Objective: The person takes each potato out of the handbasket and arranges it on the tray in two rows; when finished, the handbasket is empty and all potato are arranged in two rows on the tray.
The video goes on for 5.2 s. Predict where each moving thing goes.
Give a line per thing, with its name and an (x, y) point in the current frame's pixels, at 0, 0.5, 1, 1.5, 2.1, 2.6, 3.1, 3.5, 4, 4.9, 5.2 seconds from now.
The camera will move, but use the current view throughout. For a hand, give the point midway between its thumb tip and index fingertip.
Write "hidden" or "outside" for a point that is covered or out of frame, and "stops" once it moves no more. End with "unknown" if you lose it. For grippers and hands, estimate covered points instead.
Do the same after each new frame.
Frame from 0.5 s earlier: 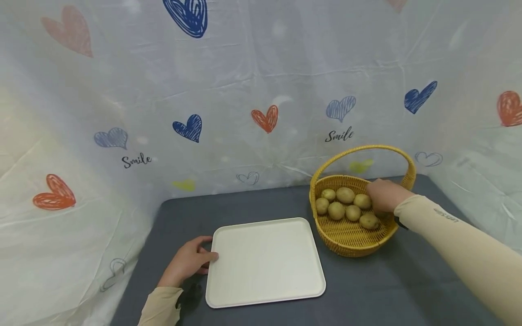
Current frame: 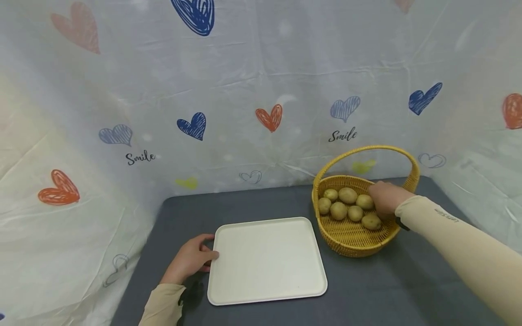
yellow-brown potato: (376, 207) (369, 203) (314, 227) (245, 234) (232, 238) stops
right hand: (376, 208) (366, 205) (313, 230) (244, 237) (230, 241) (232, 240) (231, 240) (230, 238) (260, 236) (364, 197) (350, 190)

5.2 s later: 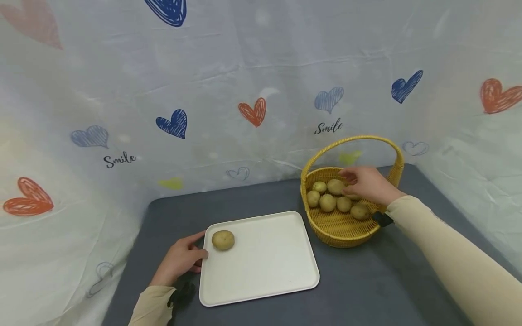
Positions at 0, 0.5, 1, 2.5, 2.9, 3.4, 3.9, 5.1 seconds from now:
yellow-brown potato: (336, 187) (334, 187) (334, 187) (289, 223) (255, 229) (250, 234) stops
right hand: (338, 182) (334, 184) (333, 185) (287, 226) (252, 232) (247, 235) stops

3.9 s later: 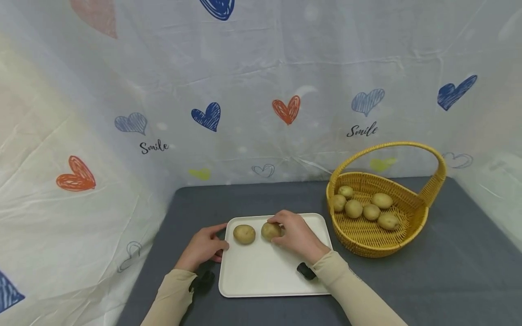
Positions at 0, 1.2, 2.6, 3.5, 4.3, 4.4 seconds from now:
right hand: (268, 231) (267, 231) (350, 198) (354, 205) stops

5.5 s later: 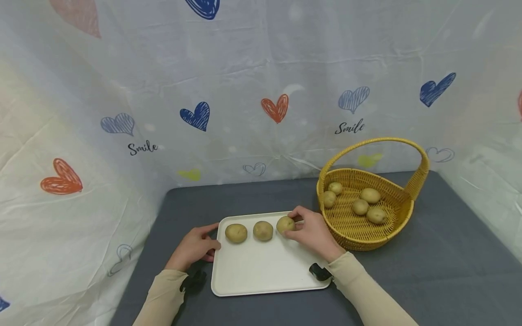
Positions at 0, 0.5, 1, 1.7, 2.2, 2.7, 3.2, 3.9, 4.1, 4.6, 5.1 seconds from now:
right hand: (283, 228) (282, 228) (282, 228) (283, 227) (283, 228) (286, 224) (345, 214) (371, 210) (369, 213) stops

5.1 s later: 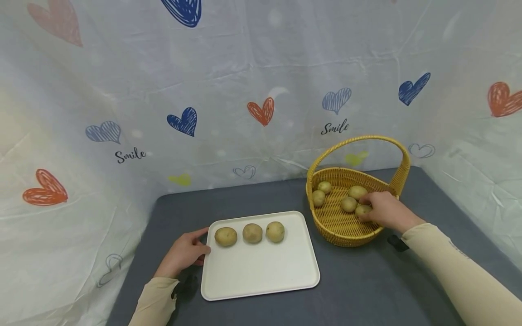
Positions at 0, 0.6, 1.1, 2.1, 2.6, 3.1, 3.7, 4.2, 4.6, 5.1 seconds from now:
yellow-brown potato: (364, 212) (364, 211) (346, 208) (297, 222) (293, 228) stops
right hand: (357, 211) (356, 211) (340, 208) (292, 223) (289, 228) (291, 228) (291, 226) (303, 222) (356, 188) (354, 186)

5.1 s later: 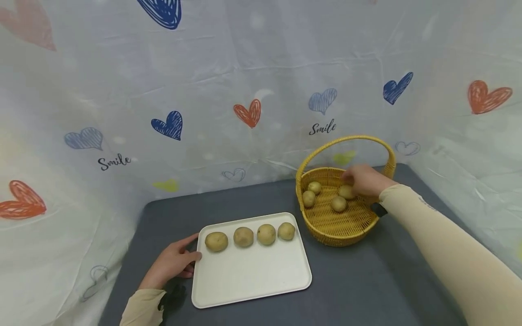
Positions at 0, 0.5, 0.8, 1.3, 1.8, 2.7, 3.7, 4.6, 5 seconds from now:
yellow-brown potato: (347, 192) (346, 192) (345, 193) (343, 193) (336, 189) (262, 240) (213, 270) stops
right hand: (343, 186) (344, 194) (345, 195) (342, 196) (332, 190) (258, 242) (210, 270) stops

